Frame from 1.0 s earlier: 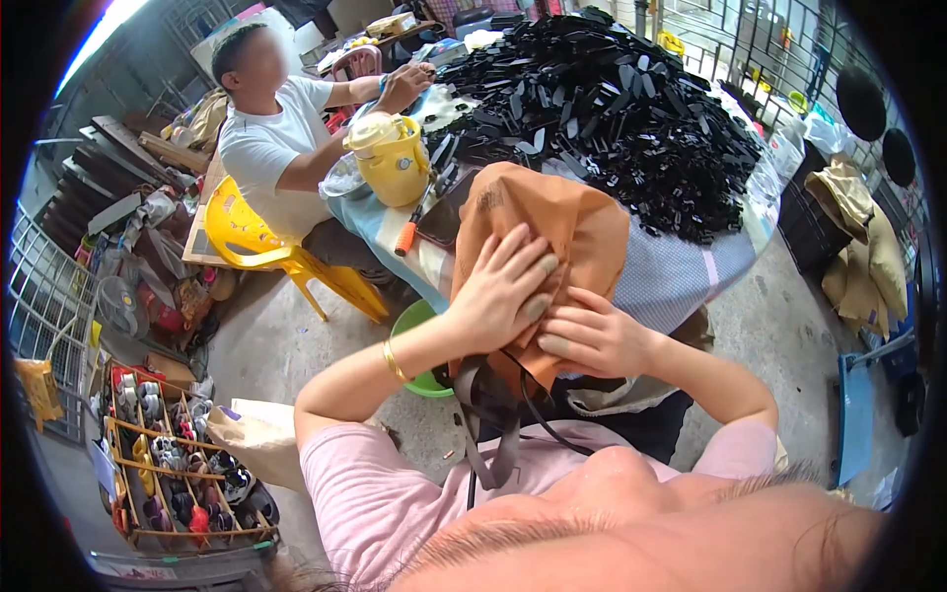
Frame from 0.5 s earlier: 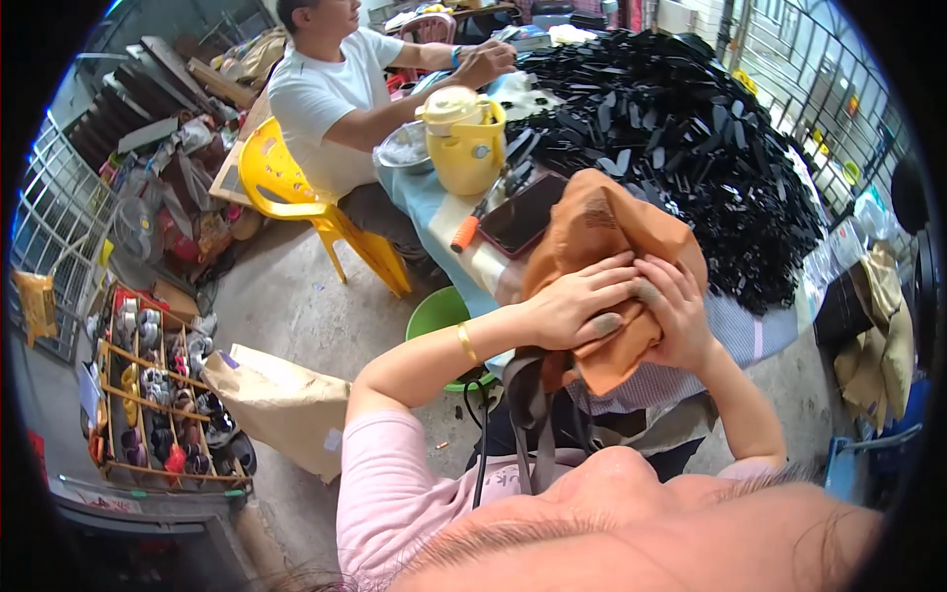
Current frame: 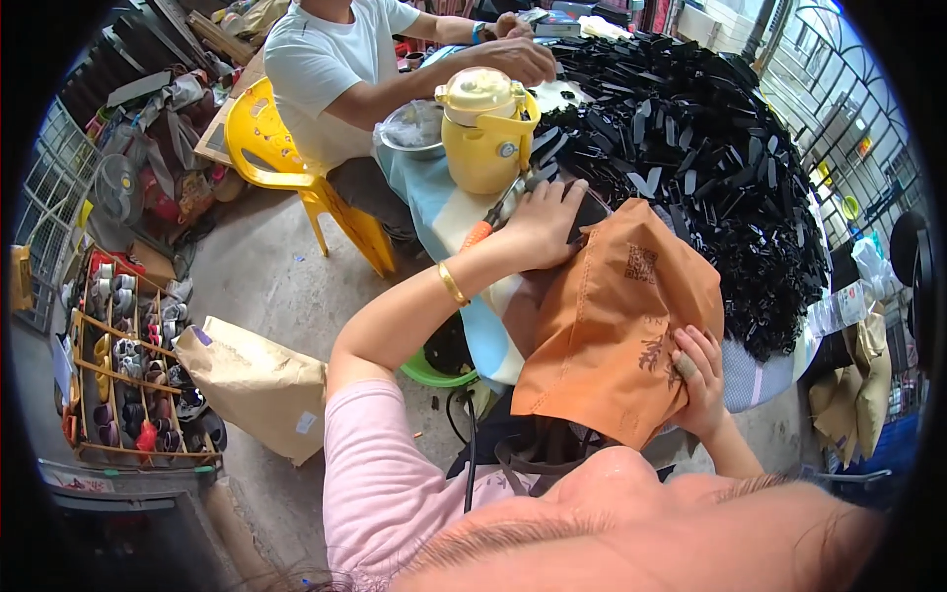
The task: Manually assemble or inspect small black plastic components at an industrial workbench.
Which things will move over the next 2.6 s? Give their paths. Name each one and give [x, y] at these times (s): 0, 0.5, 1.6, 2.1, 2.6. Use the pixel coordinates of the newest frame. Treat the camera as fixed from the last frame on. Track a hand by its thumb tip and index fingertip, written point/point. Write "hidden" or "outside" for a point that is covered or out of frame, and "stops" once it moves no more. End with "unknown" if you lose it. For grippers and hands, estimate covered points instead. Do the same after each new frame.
orange fabric tote bag: [621, 326] [619, 324] [603, 282] [626, 303] [626, 303]
left hand: [575, 244]/[583, 181] [581, 228]/[577, 163] [568, 210]/[569, 211] [691, 230]/[688, 228] [699, 218]/[702, 205]
right hand: [655, 391]/[673, 353] [655, 389]/[670, 354] [594, 358]/[599, 289] [675, 403]/[680, 386] [711, 334]/[712, 319]

